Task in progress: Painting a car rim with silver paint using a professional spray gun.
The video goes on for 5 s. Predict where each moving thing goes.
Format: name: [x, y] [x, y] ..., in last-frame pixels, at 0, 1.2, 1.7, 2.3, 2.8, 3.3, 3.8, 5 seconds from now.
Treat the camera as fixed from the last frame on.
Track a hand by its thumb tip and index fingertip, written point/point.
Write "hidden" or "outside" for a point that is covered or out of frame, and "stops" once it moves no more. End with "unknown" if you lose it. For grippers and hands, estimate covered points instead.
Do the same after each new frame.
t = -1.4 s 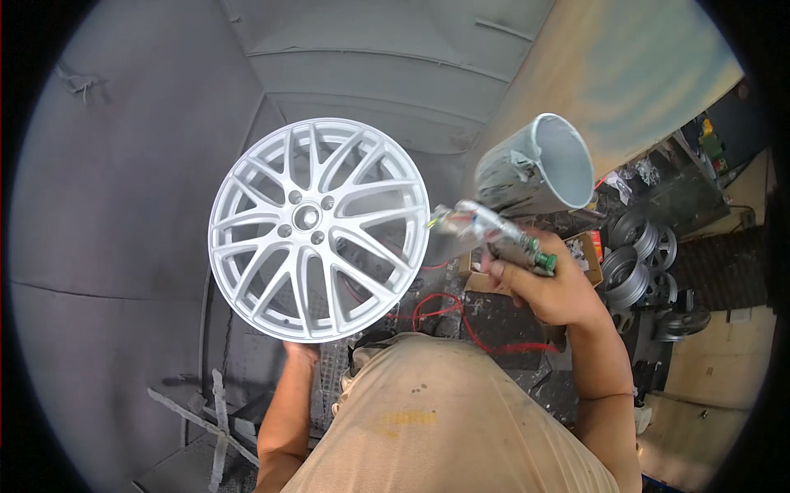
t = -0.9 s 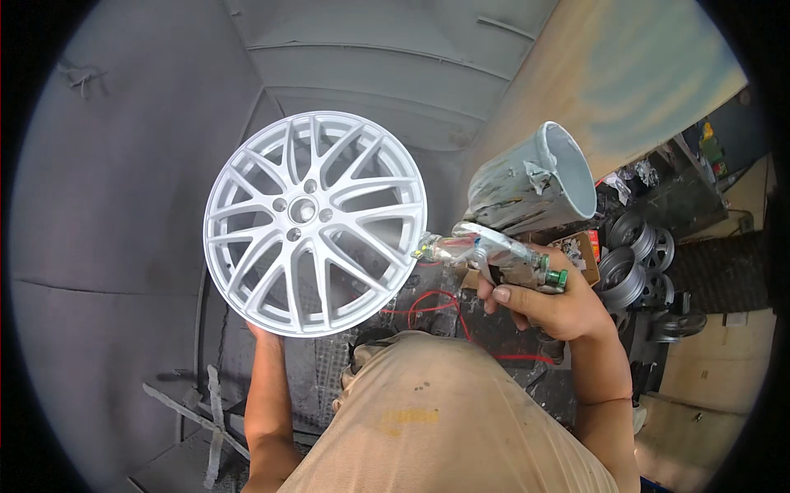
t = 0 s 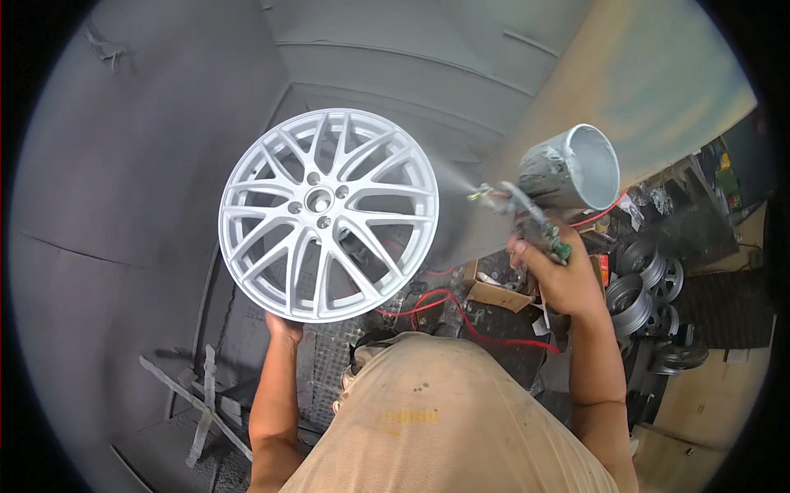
silver multi-spoke car rim: [326, 212] [271, 263] [286, 199] [263, 161] [265, 135] [275, 129] [296, 127] [304, 115]
spray gun with metal paint cup: [546, 200] [419, 342] [429, 243] [376, 152] [379, 121] [380, 124] [392, 135] [401, 136]
left hand: [267, 292]/[285, 282] [295, 343]/[304, 329] [354, 312]/[365, 308] [289, 283]/[295, 276] [315, 272]/[319, 267] [328, 269]/[333, 263] [307, 264]/[310, 257] [336, 259]/[340, 253]
right hand: [516, 249]/[514, 232] [431, 412]/[417, 385] [437, 314]/[426, 297] [365, 203]/[370, 197] [367, 166]/[371, 162] [371, 165]/[374, 157] [391, 172]/[383, 167] [401, 169]/[391, 164]

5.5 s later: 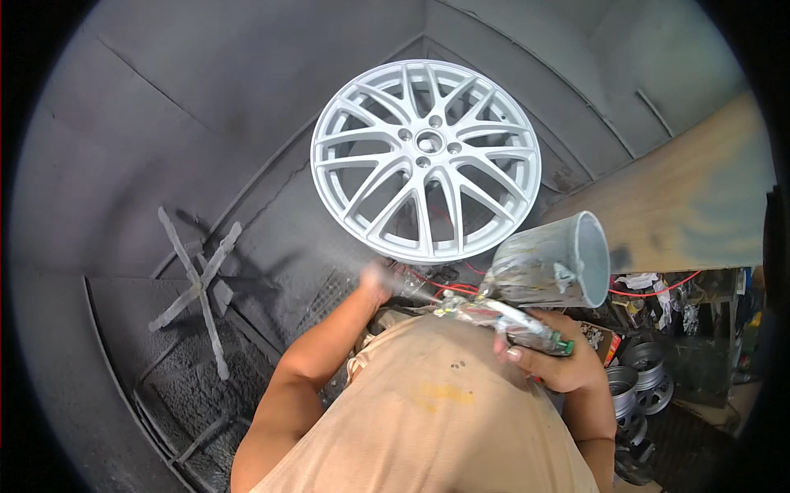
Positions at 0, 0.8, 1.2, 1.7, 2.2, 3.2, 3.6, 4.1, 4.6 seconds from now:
silver multi-spoke car rim: [427, 158] [475, 163] [447, 144] [428, 126] [400, 104] [391, 127] [390, 126] [389, 124] [398, 117]
spray gun with metal paint cup: [525, 296] [602, 207] [544, 107] [597, 131] [467, 57] [504, 83] [439, 77] [489, 74] [468, 70]
left hand: [389, 261]/[393, 254] [392, 315]/[387, 312] [341, 212]/[353, 216] [340, 174]/[352, 179] [342, 222]/[355, 226] [355, 240]/[362, 243] [353, 236]/[360, 239] [353, 234]/[360, 238] [353, 211]/[361, 213]
right hand: [512, 350]/[503, 331] [581, 253]/[568, 224] [518, 154]/[513, 146] [562, 158]/[561, 155] [438, 98]/[442, 104] [471, 114]/[475, 108] [403, 113]/[415, 114] [458, 106]/[469, 95] [439, 96]/[449, 94]

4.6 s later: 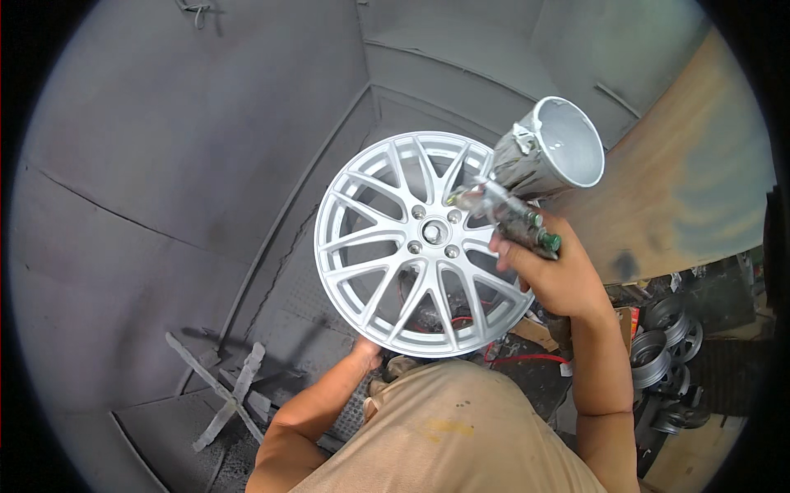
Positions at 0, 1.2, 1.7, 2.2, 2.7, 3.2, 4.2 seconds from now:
silver multi-spoke car rim: [428, 242] [401, 191] [403, 199] [403, 199] [456, 194] [470, 178] [519, 193]
spray gun with metal paint cup: [523, 185] [560, 216] [539, 255] [543, 263] [548, 252] [569, 171] [619, 199]
left hand: [381, 314]/[388, 311] [356, 273]/[365, 274] [484, 316]/[494, 313] [470, 315]/[476, 315] [446, 301]/[446, 294] [444, 301]/[445, 292] [517, 381]/[505, 378]
right hand: [502, 241]/[501, 219] [542, 242]/[540, 242] [528, 279]/[524, 273] [540, 291]/[531, 286] [553, 285]/[544, 282] [567, 215]/[559, 206] [615, 231]/[606, 216]

